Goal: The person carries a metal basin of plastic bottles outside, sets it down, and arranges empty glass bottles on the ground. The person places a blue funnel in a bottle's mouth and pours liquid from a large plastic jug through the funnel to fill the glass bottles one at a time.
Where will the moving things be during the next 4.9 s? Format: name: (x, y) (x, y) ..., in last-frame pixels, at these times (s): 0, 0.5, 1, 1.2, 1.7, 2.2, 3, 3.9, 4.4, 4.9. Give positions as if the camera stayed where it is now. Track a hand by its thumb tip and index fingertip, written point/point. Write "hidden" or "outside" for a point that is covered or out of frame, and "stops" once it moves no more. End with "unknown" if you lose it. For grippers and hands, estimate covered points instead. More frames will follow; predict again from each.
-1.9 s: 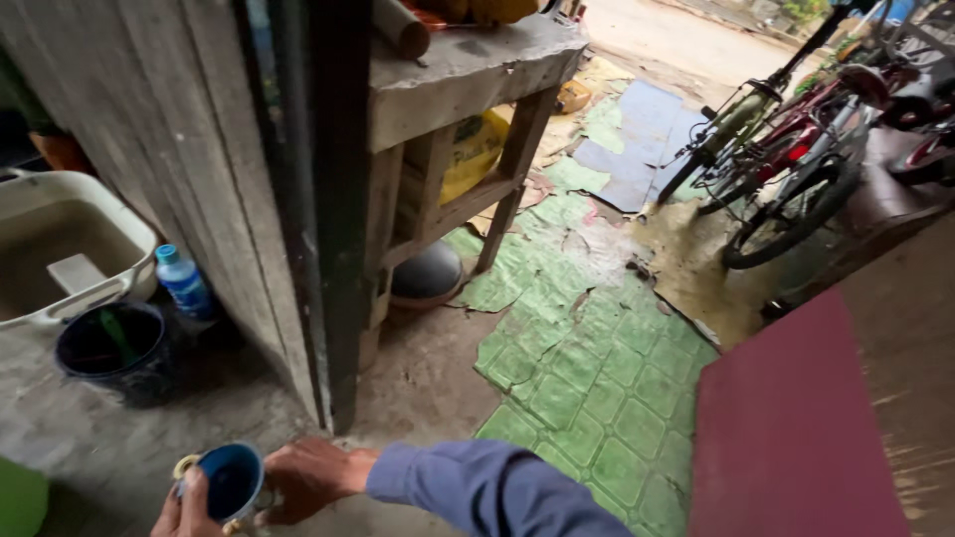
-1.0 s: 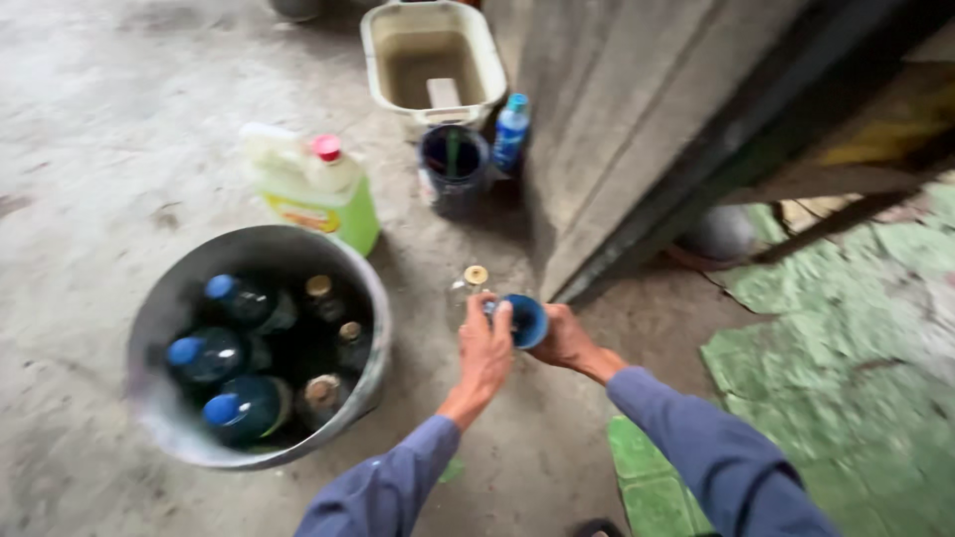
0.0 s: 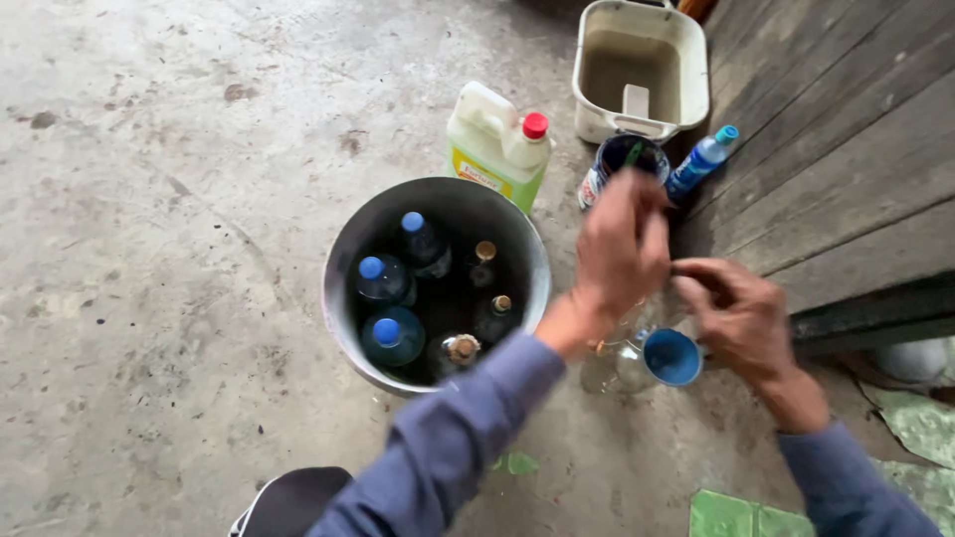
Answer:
glass bottle with small dark cork: (497, 318) (496, 310) (511, 290) (504, 285) (690, 364) (573, 397) (565, 374) stops
glass bottle with yellow stopper: (482, 264) (482, 264) (482, 264) (482, 264) (482, 264) (496, 311) (500, 279) (853, 536) (702, 414) (686, 405)
left hand: (644, 218)/(649, 206) (483, 194)/(473, 174) (488, 252)/(487, 216) (500, 262)/(502, 223) (494, 274)/(490, 257) (501, 311)/(509, 290) (504, 254)/(508, 242) (873, 477)/(887, 447) (484, 322)/(488, 308) (451, 346)/(458, 340)
right hand: (679, 286)/(679, 267) (500, 313)/(503, 299) (529, 285)/(538, 267) (547, 268)/(564, 249) (767, 367)/(771, 353) (592, 409)/(600, 393) (575, 373)/(581, 359) (751, 536)/(802, 411) (672, 433)/(722, 390) (661, 423)/(709, 383)

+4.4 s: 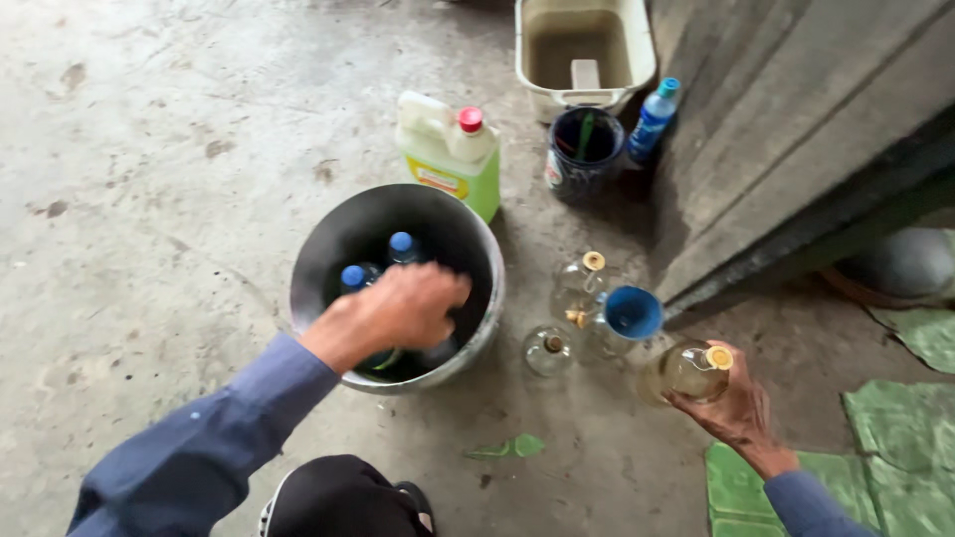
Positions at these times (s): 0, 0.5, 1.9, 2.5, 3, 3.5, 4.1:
glass bottle with yellow stopper: (691, 371) (673, 365) (674, 362) (669, 373) (683, 364) (677, 356) (672, 355)
glass bottle with large brown cork: (433, 346) (442, 354) (424, 233) (627, 180) (658, 220) (632, 273) (629, 272)
left hand: (444, 318)/(447, 304) (435, 348)/(441, 342) (407, 215)/(374, 202) (627, 112)/(583, 97) (654, 189)/(640, 187) (640, 244)/(633, 234) (659, 252)/(658, 243)
right hand: (669, 396)/(714, 344) (660, 389)/(702, 339) (660, 397)/(701, 340) (651, 400)/(679, 345) (650, 391)/(688, 333) (653, 385)/(686, 328) (711, 397)/(732, 339)

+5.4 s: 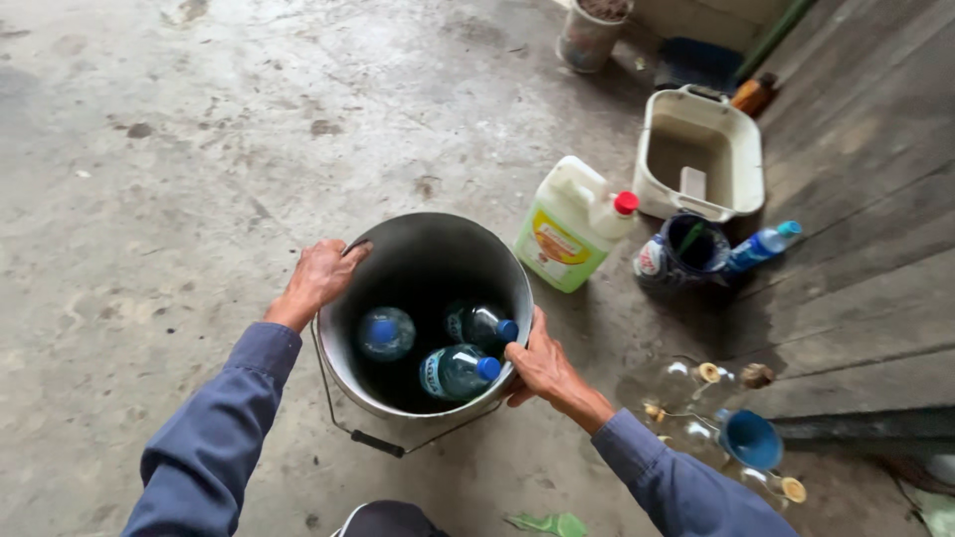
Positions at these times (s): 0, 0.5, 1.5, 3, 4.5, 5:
large grey bucket: (424, 318) (406, 324) (413, 326) (355, 324) stops
large plastic jug with yellow label: (575, 227) (575, 227) (561, 274) outside outside outside
red jug cap: (625, 201) (625, 201) (625, 245) outside outside outside
glass bottle with yellow stopper: (764, 486) (764, 486) (764, 486) (764, 486) (764, 486) (784, 495)
left hand: (371, 245)/(348, 261) (351, 252)/(335, 262) (350, 251)/(333, 253) (575, 283)/(558, 227) (800, 483)/(805, 422) (830, 495)/(845, 449)
right hand: (515, 349)/(529, 304) (582, 216)/(599, 209) (554, 285)/(542, 257) outside (760, 508)/(761, 473) (804, 493)/(808, 483)

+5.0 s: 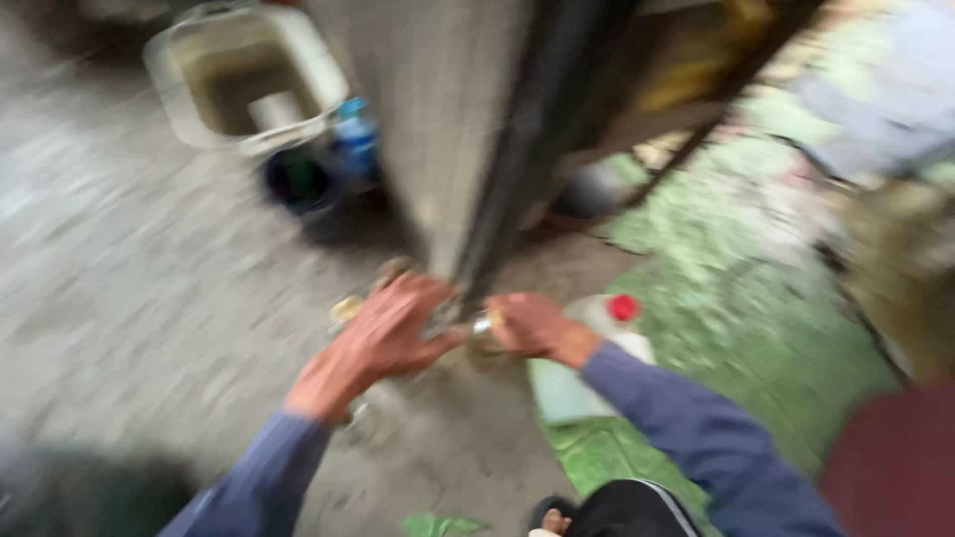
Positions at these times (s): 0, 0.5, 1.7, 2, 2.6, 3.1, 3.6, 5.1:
large plastic jug with yellow label: (589, 362) (596, 364) (589, 354) (589, 354) (589, 354) (589, 354) (589, 354) (573, 372)
red jug cap: (622, 307) hidden (607, 300) (608, 299) (620, 296) (553, 362) hidden (464, 406)
left hand: (460, 338)/(454, 288) (525, 378)/(530, 340) (565, 382)/(566, 351) (565, 378)/(565, 347) (552, 368)/(558, 333) (537, 354)/(533, 329) (527, 361)/(521, 337) (621, 375)/(598, 384)
right hand: (493, 323)/(492, 311) (574, 309)/(594, 295) (601, 309)/(609, 296) (625, 311)/(601, 281) (613, 301)/(624, 298) (552, 383)/(546, 360) (476, 413)/(459, 391) (598, 374)/(578, 373)

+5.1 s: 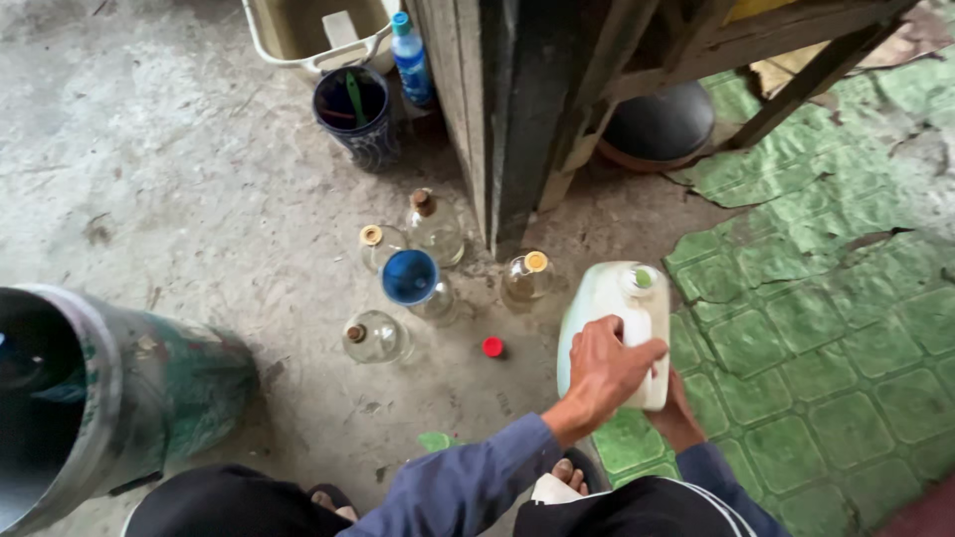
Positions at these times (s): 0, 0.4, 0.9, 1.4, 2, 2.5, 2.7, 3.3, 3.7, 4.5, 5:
large plastic jug with yellow label: (615, 334) (603, 363) (545, 362) (529, 366) (530, 370) (536, 370) (538, 374) (548, 373) stops
left hand: (659, 347)/(634, 352) (605, 386)/(596, 389) (488, 348)/(491, 365) (457, 343)/(468, 356) (454, 336)/(468, 354) (452, 335)/(468, 347) stops
right hand: (649, 341)/(629, 335) (636, 347)/(591, 337) (629, 347)/(582, 332) (618, 348)/(576, 338) (623, 349)/(583, 343) (638, 353)/(598, 350) (647, 355)/(606, 352) (666, 355)/(623, 354) (665, 353)/(625, 354) (672, 350)/(633, 352) (673, 347)/(634, 348)

